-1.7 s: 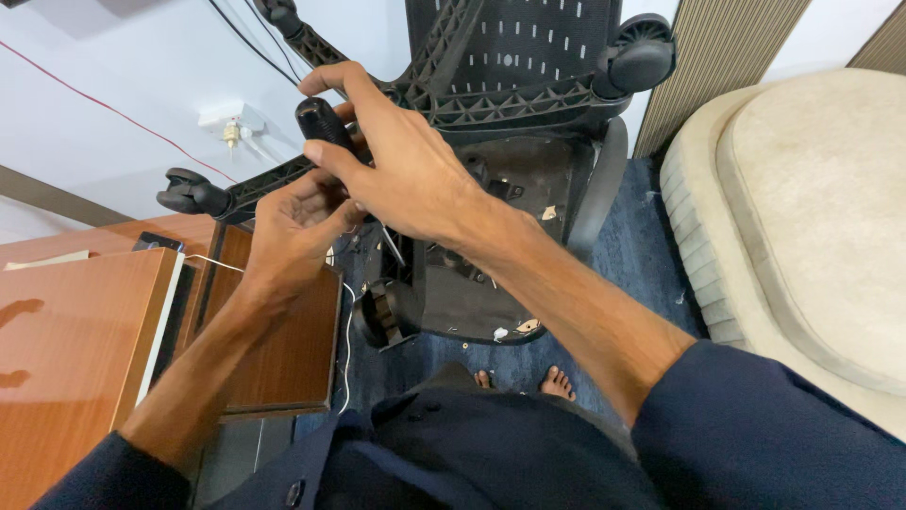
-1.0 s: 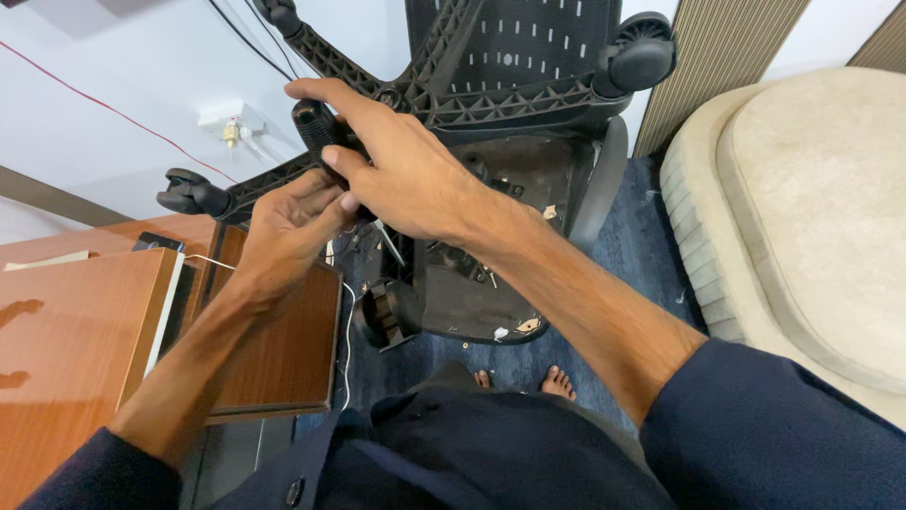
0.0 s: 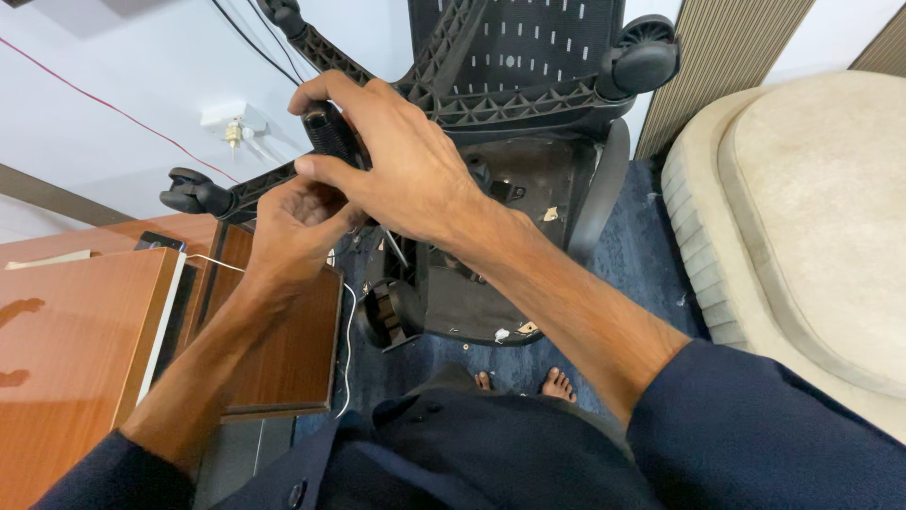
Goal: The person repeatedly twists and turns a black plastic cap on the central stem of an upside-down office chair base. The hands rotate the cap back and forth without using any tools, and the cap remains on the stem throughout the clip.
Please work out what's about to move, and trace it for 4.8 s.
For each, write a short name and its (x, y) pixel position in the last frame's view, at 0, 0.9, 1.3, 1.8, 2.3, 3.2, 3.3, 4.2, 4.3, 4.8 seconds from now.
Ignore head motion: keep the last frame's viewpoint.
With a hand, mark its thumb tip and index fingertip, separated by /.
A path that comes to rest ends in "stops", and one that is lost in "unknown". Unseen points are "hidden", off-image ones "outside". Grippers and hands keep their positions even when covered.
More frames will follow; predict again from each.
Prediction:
right hand: (313, 170)/(309, 113) (329, 149)/(306, 86) (339, 161)/(308, 89) (313, 148)/(291, 73) (311, 159)/(307, 93) (326, 172)/(316, 100) (322, 187)/(324, 117) (341, 154)/(313, 90) (324, 152)/(303, 87) (329, 152)/(293, 73)

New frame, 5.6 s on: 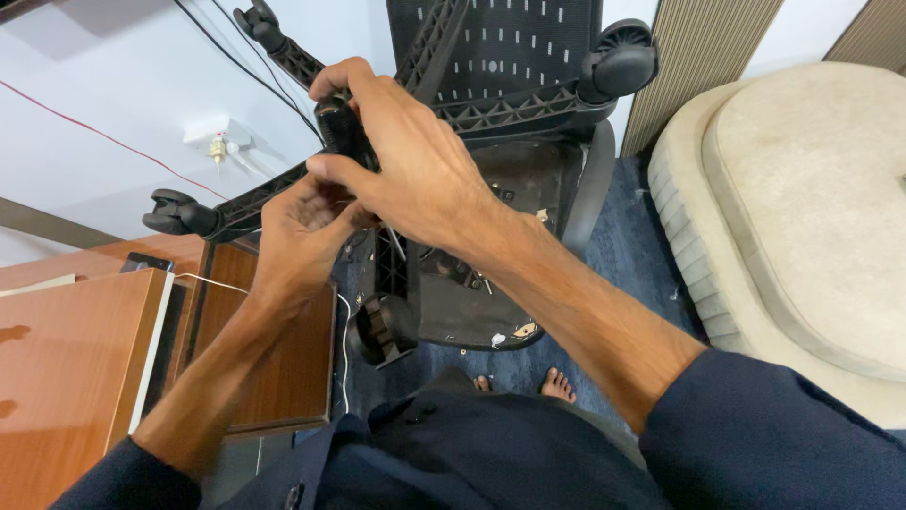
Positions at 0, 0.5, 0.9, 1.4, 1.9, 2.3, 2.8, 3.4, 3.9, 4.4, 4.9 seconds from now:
black-handled screwdriver: (343, 136) (337, 146) (335, 138) (326, 138) (328, 142) (329, 134) (324, 131) (310, 135) (323, 132) (331, 139) (324, 133)
left hand: (371, 204)/(366, 181) (375, 202)/(367, 183) (379, 211)/(369, 175) (368, 205)/(372, 178) (367, 210)/(366, 174) (358, 203)/(358, 175) (362, 199)/(359, 169) (348, 205)/(353, 185) (357, 206)/(356, 184) stops
right hand: (311, 156)/(315, 78) (310, 182)/(312, 109) (315, 165)/(303, 95) (321, 152)/(294, 85) (337, 156)/(294, 88) (329, 162)/(313, 99) (314, 150)/(304, 100) (297, 138)/(276, 70) (297, 141)/(290, 79) (303, 155)/(284, 95) (307, 152)/(292, 94)

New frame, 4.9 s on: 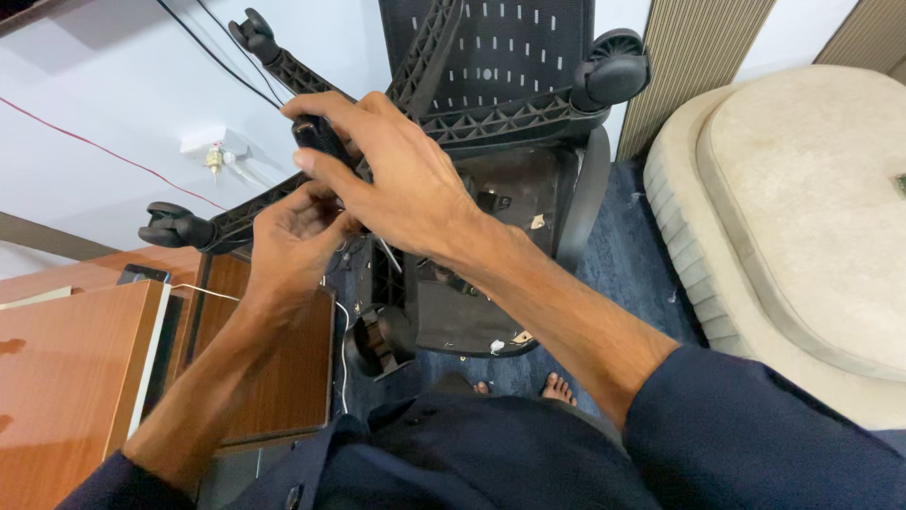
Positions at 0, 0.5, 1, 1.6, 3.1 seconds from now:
right hand: (306, 163)/(291, 106) (299, 157)/(290, 92) (317, 181)/(312, 120) (308, 154)/(284, 89) (311, 178)/(303, 131)

